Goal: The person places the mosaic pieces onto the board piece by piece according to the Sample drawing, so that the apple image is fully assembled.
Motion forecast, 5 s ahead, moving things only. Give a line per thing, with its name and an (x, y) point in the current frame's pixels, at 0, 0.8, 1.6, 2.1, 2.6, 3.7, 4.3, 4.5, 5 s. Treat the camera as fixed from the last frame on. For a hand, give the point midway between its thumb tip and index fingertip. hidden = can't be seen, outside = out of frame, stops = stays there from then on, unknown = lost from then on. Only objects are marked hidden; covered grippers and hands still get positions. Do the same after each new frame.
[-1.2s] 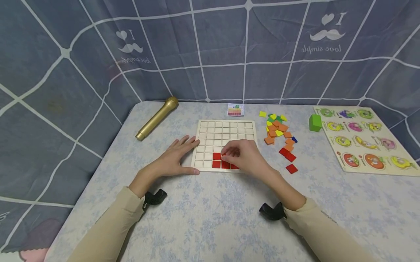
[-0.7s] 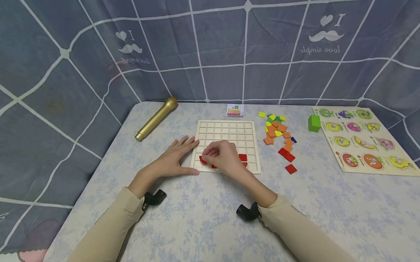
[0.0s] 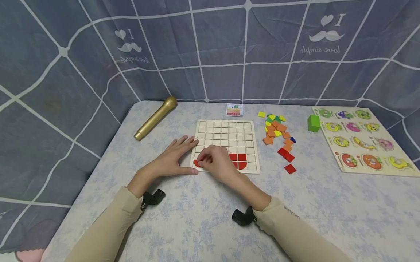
red square tile: (289, 157) (289, 157) (289, 157) (289, 157) (289, 156) (286, 155) (257, 151) (238, 149) (209, 153)
right hand: (196, 163) (200, 162) (243, 156) (278, 153) (283, 157) (281, 156) (251, 151) (231, 150) (202, 155)

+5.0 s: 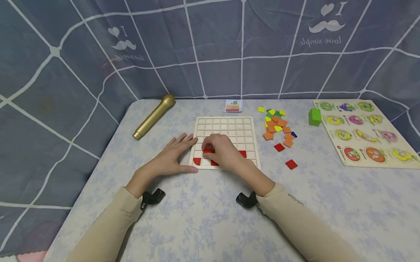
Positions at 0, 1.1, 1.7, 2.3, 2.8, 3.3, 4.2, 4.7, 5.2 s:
red square tile: (280, 147) (280, 147) (277, 147) (276, 147) (272, 147) (254, 151) (208, 161) (205, 162) (205, 162)
right hand: (202, 153) (216, 152) (264, 144) (274, 151) (272, 149) (254, 154) (207, 163) (204, 165) (217, 164)

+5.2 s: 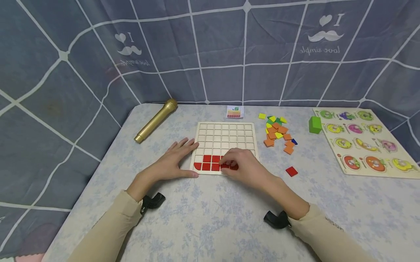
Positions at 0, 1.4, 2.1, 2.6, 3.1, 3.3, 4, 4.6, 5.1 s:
red square tile: (291, 171) (291, 170) (279, 168) (245, 162) (215, 157) (206, 157) (200, 159) stops
right hand: (219, 168) (286, 173) (275, 169) (241, 164) (209, 158) (201, 157) (194, 160) (220, 147) (258, 135)

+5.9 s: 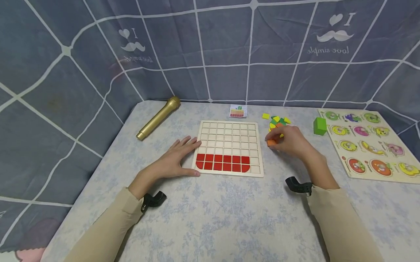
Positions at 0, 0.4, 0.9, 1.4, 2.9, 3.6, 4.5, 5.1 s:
orange square tile: (271, 143) (253, 142) (245, 144) stops
orange square tile: hidden hidden hidden hidden (274, 138) (251, 147) (245, 152) (245, 152)
right hand: (267, 143) (250, 144) (242, 146) (242, 147) (271, 138) (249, 148) (243, 154) (271, 139)

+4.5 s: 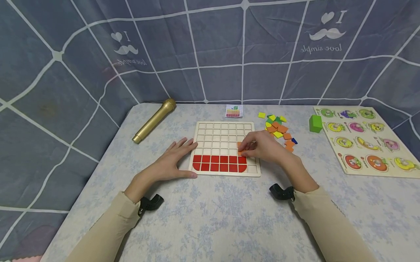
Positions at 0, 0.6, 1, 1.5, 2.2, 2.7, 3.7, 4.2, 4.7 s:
orange square tile: (270, 143) (270, 143) (269, 144) (261, 142) (238, 151) (233, 152) stops
right hand: (239, 154) (267, 138) (267, 145) (259, 144) (236, 152) (231, 153) (262, 132) (269, 132) (270, 133)

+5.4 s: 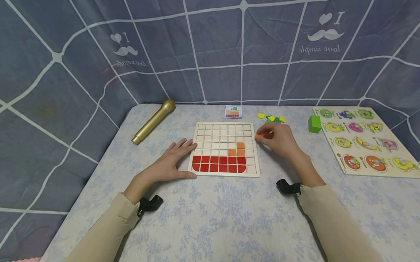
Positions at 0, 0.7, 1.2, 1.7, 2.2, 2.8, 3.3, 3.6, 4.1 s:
orange square tile: (259, 136) (233, 146) (232, 146) (232, 146) (232, 146) (232, 146) (232, 146) (232, 146) hidden
orange square tile: (282, 130) (282, 130) (282, 130) (282, 129) (282, 129) (281, 129) (264, 129) (242, 139) (232, 146)
right hand: (255, 136) (231, 147) (232, 146) (259, 131) (280, 128) (281, 129) (262, 129) (241, 139) (230, 147)

